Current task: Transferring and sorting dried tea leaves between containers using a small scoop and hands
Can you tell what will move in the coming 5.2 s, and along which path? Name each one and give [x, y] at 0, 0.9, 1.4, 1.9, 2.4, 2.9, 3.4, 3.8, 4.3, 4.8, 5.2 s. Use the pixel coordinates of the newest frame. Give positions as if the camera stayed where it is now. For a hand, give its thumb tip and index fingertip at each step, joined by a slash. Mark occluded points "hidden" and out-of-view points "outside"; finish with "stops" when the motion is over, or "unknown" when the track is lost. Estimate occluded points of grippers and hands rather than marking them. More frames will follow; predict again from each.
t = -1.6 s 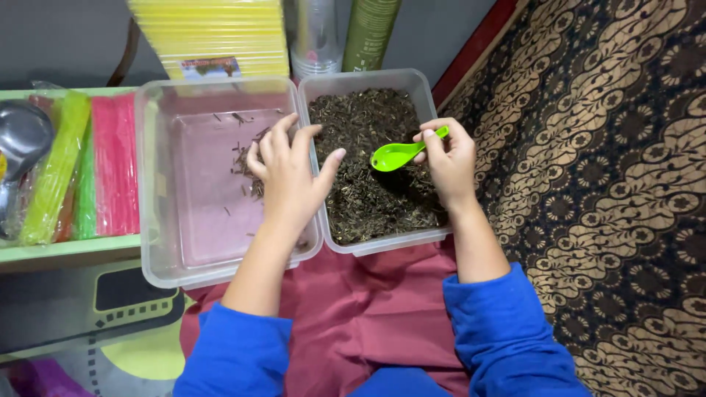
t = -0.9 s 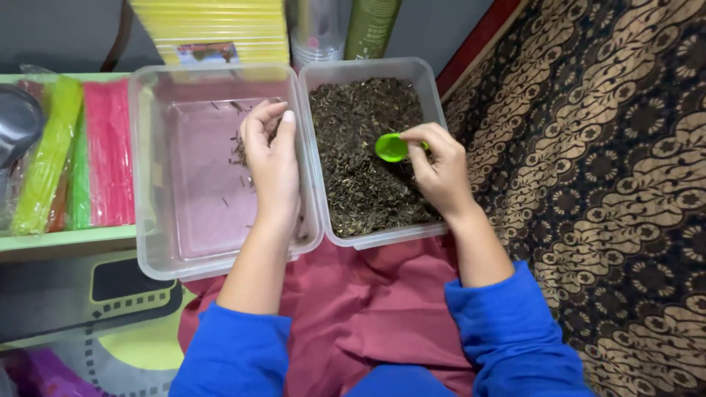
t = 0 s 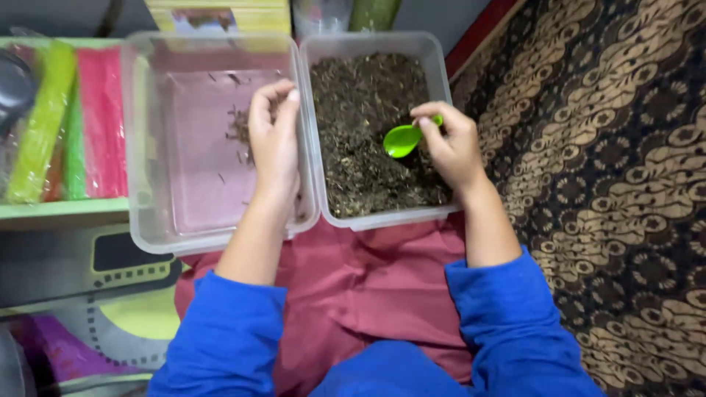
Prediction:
green plastic scoop: [409, 136] [423, 135] [413, 134] [415, 130] [424, 97] [421, 113] [412, 109] [399, 106] [396, 109] [426, 119] [422, 121]
left hand: [296, 93]/[291, 85] [330, 114]/[332, 105] [381, 152]/[367, 136] [370, 148]/[371, 135] [360, 151]/[372, 139] [367, 159]/[373, 147] [364, 165]/[361, 159] [356, 159]/[362, 156] [360, 155]/[362, 141] [359, 152]/[357, 146] [281, 132]/[283, 123]
right hand: [424, 118]/[412, 113] [448, 106]/[439, 103] [446, 113]/[435, 111] [444, 112]/[434, 110] [438, 101]/[431, 95] [443, 105]/[431, 91] [435, 109]/[423, 93] [422, 108]/[407, 94] [420, 114]/[401, 109] [445, 102]/[430, 94] [436, 104]/[421, 99]

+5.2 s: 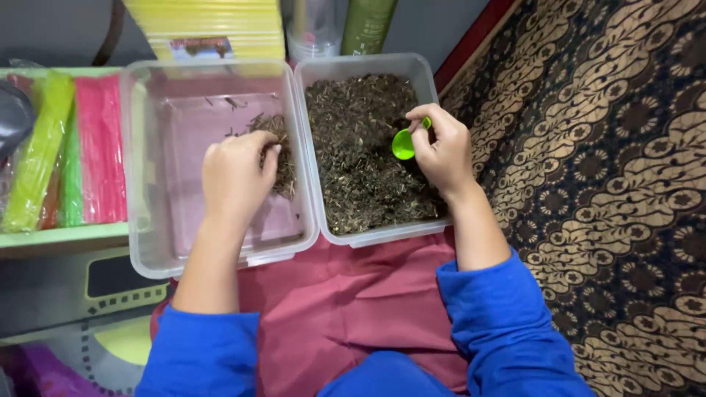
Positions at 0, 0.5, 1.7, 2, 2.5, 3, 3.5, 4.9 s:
green plastic scoop: [408, 140] [406, 147] [412, 143] [408, 152] [408, 152] [415, 155] [411, 165] [409, 169]
left hand: [271, 153]/[274, 144] [273, 160]/[276, 150] [322, 170]/[319, 162] [325, 172]/[323, 164] [327, 172]/[325, 163] [344, 182]/[344, 172] [360, 190]/[365, 183] [359, 203]/[360, 200]
right hand: [420, 124]/[406, 119] [420, 131]/[409, 124] [423, 133]/[411, 133] [417, 138]/[408, 136] [421, 134]/[413, 131] [441, 130]/[436, 128] [440, 138]/[436, 136] [431, 146]/[425, 142]

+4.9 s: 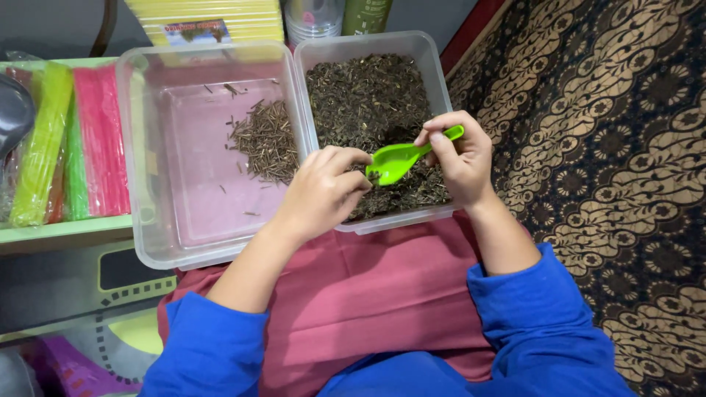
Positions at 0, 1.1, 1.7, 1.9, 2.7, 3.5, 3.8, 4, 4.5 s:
green plastic scoop: [410, 156] [412, 141] [420, 138] [415, 143] [392, 164] [417, 123] [429, 134] [425, 138] [418, 139]
left hand: [361, 191]/[362, 188] [266, 123]/[255, 111] [289, 126]/[284, 117] [325, 143]/[326, 138] [362, 179]/[351, 181] [298, 141]/[300, 139] [259, 155]/[256, 145] [273, 153]/[265, 137] [304, 146]/[294, 127]
right hand: [432, 131]/[426, 127] [416, 129]/[411, 119] [438, 109]/[430, 107] [433, 115]/[425, 111] [406, 141]/[396, 137] [437, 124]/[424, 118] [442, 116]/[433, 105] [437, 120]/[427, 107] [429, 123]/[419, 116]

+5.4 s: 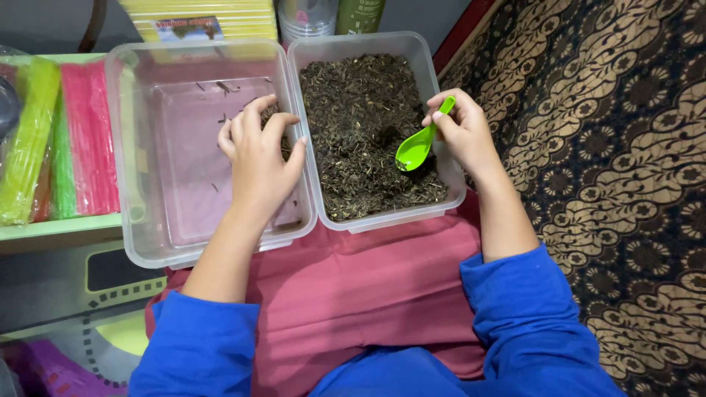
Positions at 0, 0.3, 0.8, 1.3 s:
green plastic scoop: [424, 139] [407, 143] [387, 154] [385, 152]
left hand: [303, 143]/[295, 124] [331, 157]/[329, 152] [366, 183]/[343, 181] [354, 169]/[342, 179]
right hand: [435, 114]/[428, 104] [422, 119]/[417, 109] [398, 130]/[393, 122] [401, 130]/[398, 125]

